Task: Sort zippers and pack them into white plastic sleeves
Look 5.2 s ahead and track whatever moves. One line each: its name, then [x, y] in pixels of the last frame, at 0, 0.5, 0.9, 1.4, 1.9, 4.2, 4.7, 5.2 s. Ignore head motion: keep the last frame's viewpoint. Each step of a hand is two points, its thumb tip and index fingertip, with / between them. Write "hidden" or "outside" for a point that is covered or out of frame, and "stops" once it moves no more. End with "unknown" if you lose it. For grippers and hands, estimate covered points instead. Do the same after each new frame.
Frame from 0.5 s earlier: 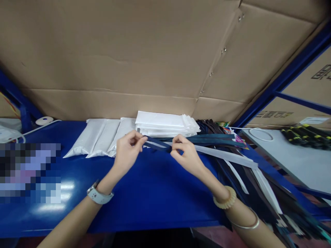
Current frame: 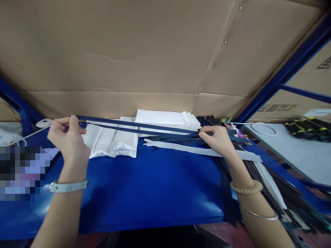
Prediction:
navy blue zipper: [150, 129] [164, 162] [146, 145] [144, 144] [140, 143] [174, 173] stops
left hand: [76, 118]/[77, 121] [149, 144]/[149, 160] [166, 165]/[159, 168] [163, 162]/[160, 169] [165, 163]/[163, 170] [126, 168]/[126, 170] [128, 167]/[127, 169] [144, 152]/[144, 155]
right hand: [202, 134]/[204, 141] [177, 149]/[186, 160] [168, 149]/[174, 166] [165, 159]/[174, 159] [171, 158]/[177, 154] unknown

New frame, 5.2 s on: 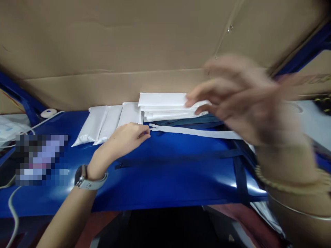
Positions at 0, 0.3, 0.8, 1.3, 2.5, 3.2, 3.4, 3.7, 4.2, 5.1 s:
white zipper: [220, 134] [219, 134] [223, 138] [223, 144] [222, 148] [156, 117] [155, 131] [155, 146] [160, 149] [173, 129]
left hand: [149, 135]/[149, 139] [149, 133]/[156, 131] [155, 137]/[158, 135] [162, 143]/[160, 146] [160, 157]/[156, 163] unknown

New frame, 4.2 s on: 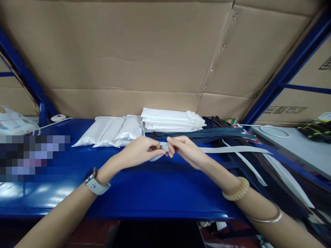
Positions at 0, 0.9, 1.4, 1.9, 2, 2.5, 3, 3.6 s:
white zipper: [158, 152] [171, 133] [172, 127] [179, 138] [178, 137] [197, 170] [182, 131] [201, 135]
left hand: [165, 152]/[158, 158] [139, 145]/[133, 151] [143, 136]/[137, 144] [165, 145]/[162, 155] [164, 146]/[161, 155] [164, 142]/[160, 151] [161, 143]/[157, 151] [119, 158]/[112, 165]
right hand: [168, 138]/[173, 154] [196, 128]/[198, 120] [201, 117]/[199, 114] [160, 151]/[159, 155] [161, 151]/[161, 158] [156, 161]/[155, 151] [170, 137]/[172, 148] [221, 129]/[227, 133]

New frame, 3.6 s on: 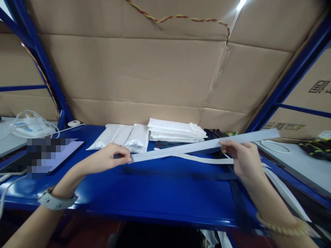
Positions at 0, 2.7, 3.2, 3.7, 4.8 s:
white zipper: [202, 145] [177, 173] stops
left hand: [133, 160]/[126, 166] [54, 168]/[49, 161] [45, 155]/[59, 150] [34, 155]/[48, 149] [58, 162]/[51, 149]

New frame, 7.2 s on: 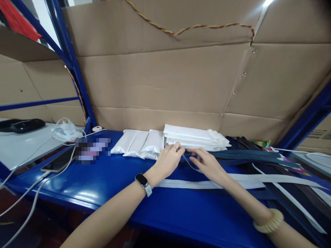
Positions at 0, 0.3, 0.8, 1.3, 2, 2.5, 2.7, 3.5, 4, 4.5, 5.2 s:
white zipper: [243, 178] [244, 179] [250, 180] [249, 180] [248, 176] [249, 172] [247, 173] [238, 171] [176, 137] [179, 157] [177, 170]
left hand: [179, 153]/[182, 155] [182, 157]/[188, 158] [143, 138]/[146, 129] [86, 162]/[81, 146] [130, 136]/[130, 131] [184, 154]/[180, 162] [182, 152]/[181, 159] [182, 153]/[181, 157] [134, 122]/[134, 130] [146, 126]/[144, 126] [187, 155]/[181, 158]
right hand: [192, 157]/[187, 152] [189, 159]/[187, 162] [194, 153]/[194, 156] [193, 156]/[193, 158] [189, 157]/[188, 160] [189, 157]/[186, 159] [188, 157]/[190, 155] [186, 159]/[189, 164] [213, 149]/[215, 154] [213, 150]/[220, 158] [196, 148]/[190, 161]

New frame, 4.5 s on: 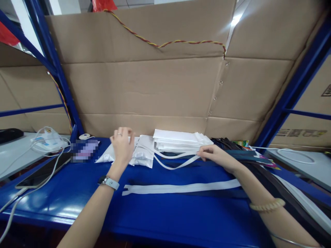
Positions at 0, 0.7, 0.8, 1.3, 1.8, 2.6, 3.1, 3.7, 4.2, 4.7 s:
white zipper: [168, 162] [165, 175] [165, 175] [157, 152] [173, 163] [198, 157] [185, 181] stops
navy blue zipper: [207, 164] [207, 164] [207, 164] [207, 164] [207, 164] [207, 164] [207, 164] [207, 164] [215, 163] [216, 163]
left hand: [134, 133]/[132, 134] [174, 161]/[168, 163] [173, 161]/[167, 162] [174, 164]/[171, 168] [171, 164]/[169, 168] [141, 152]/[136, 159] [156, 163]/[154, 168] [168, 162]/[168, 158] [169, 158]/[166, 164] [172, 161]/[170, 164]
right hand: [197, 154]/[204, 160] [181, 153]/[177, 166] [180, 154]/[176, 166] [179, 157]/[180, 168] [184, 156]/[189, 155] unknown

